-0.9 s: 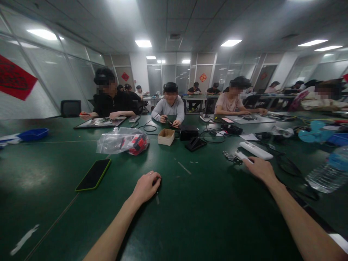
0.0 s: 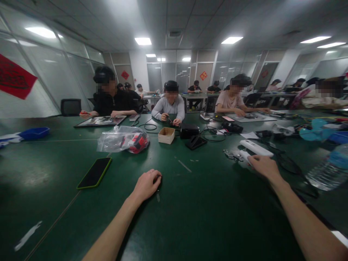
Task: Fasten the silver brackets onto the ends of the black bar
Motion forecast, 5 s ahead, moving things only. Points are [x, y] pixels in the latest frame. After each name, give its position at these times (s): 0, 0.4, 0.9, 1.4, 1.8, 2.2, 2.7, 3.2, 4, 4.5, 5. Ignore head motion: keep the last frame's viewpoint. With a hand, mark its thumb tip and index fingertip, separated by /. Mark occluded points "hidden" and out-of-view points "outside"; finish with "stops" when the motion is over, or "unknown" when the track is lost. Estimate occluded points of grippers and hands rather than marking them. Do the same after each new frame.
black bar with silver-white frame: [246, 157] [247, 157] [247, 156] [233, 158] [192, 185] [172, 199] [172, 197] stops
silver bracket: [229, 154] [229, 154] [229, 154] [229, 154] [229, 154] [229, 154] [229, 154] [229, 154] [229, 154] [229, 154] [218, 163]
left hand: [159, 177]/[161, 178] [160, 178]/[161, 178] [160, 178]/[161, 178] [159, 178]/[161, 178] [163, 178]/[163, 178] [165, 180]/[166, 181] [166, 181]/[166, 181] [165, 180]/[165, 181] [166, 179]/[167, 179] [166, 177]/[166, 166] [166, 177]/[167, 166]
right hand: [249, 157]/[249, 160] [248, 157]/[250, 158] [250, 155]/[250, 158] [233, 157]/[233, 156] [188, 182]/[191, 180] [171, 181]/[177, 182] [177, 179]/[175, 180] [178, 178]/[178, 180] [178, 179]/[177, 179] [230, 151]/[235, 149] unknown

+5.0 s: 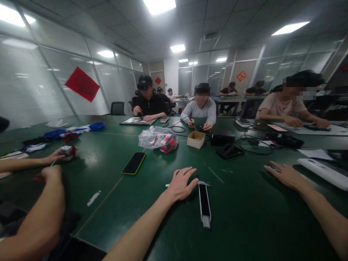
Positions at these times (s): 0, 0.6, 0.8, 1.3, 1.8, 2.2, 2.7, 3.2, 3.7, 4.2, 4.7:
silver bracket: [259, 179] [239, 186] [227, 190] stops
left hand: [196, 180]/[197, 170] [197, 180]/[195, 170] [197, 180]/[195, 171] [195, 179]/[195, 171] [195, 179]/[195, 171] [195, 179]/[196, 174] [196, 180]/[198, 178] [196, 181]/[197, 178] [195, 182]/[197, 183] stops

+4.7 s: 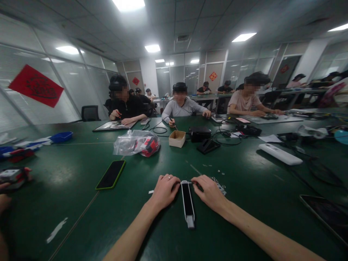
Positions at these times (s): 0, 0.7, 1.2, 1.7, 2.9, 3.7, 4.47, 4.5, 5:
left hand: [179, 183]/[181, 184] [179, 184]/[181, 184] [179, 184]/[181, 184] [179, 183]/[181, 184] [179, 183]/[181, 184] [179, 184]/[181, 181] [190, 191]/[188, 187] [190, 191]/[188, 187] [187, 189]/[188, 186]
right hand: [195, 184]/[190, 182] [192, 185]/[187, 182] [192, 184]/[189, 183] [199, 180]/[195, 176] [212, 177]/[213, 179] [195, 186]/[191, 185] [193, 189]/[189, 189] [193, 189]/[189, 189] [193, 190]/[186, 188]

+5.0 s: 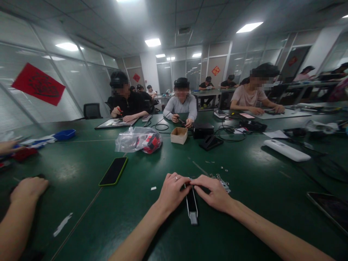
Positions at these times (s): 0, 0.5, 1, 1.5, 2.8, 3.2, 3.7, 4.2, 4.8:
silver bracket: [227, 188] [227, 188] [227, 188] [227, 188] [227, 188] [227, 188] [227, 188] [227, 188] [234, 171]
left hand: [190, 185]/[190, 183] [181, 181]/[181, 179] [179, 182]/[180, 180] [179, 182]/[181, 181] [182, 182]/[184, 182] stops
right hand: [196, 187]/[189, 185] [198, 180]/[193, 178] [197, 180]/[194, 180] [197, 180]/[194, 180] [197, 180]/[193, 181] [197, 180]/[193, 180] [199, 178]/[195, 176] [220, 173]/[221, 174] [229, 173]/[233, 177]

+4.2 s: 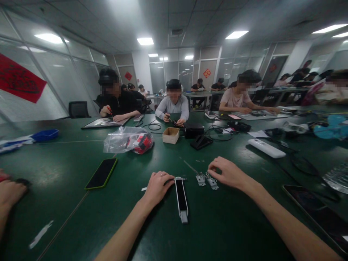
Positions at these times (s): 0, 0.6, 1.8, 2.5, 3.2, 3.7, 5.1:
silver bracket: [213, 183] [221, 170] hidden [221, 176] stops
silver bracket: [201, 180] [201, 180] [206, 180] [222, 165] [224, 171] stops
right hand: [209, 172]/[210, 173] [217, 171]/[221, 175] [206, 177]/[203, 175] [223, 163]/[221, 161] [222, 166]/[222, 165] [203, 176]/[200, 176] [198, 173]/[198, 175]

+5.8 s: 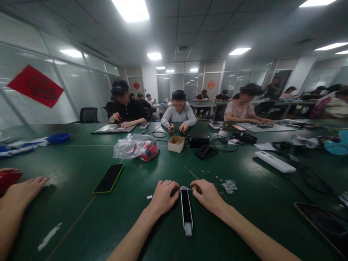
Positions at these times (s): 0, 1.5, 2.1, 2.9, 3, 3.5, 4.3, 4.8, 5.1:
right hand: [195, 188]/[191, 188] [193, 192]/[191, 190] [190, 192]/[188, 190] [190, 192]/[189, 190] [190, 192]/[188, 190] [190, 192]/[188, 189] [219, 186]/[218, 189] [217, 187]/[218, 191] [216, 188]/[217, 190]

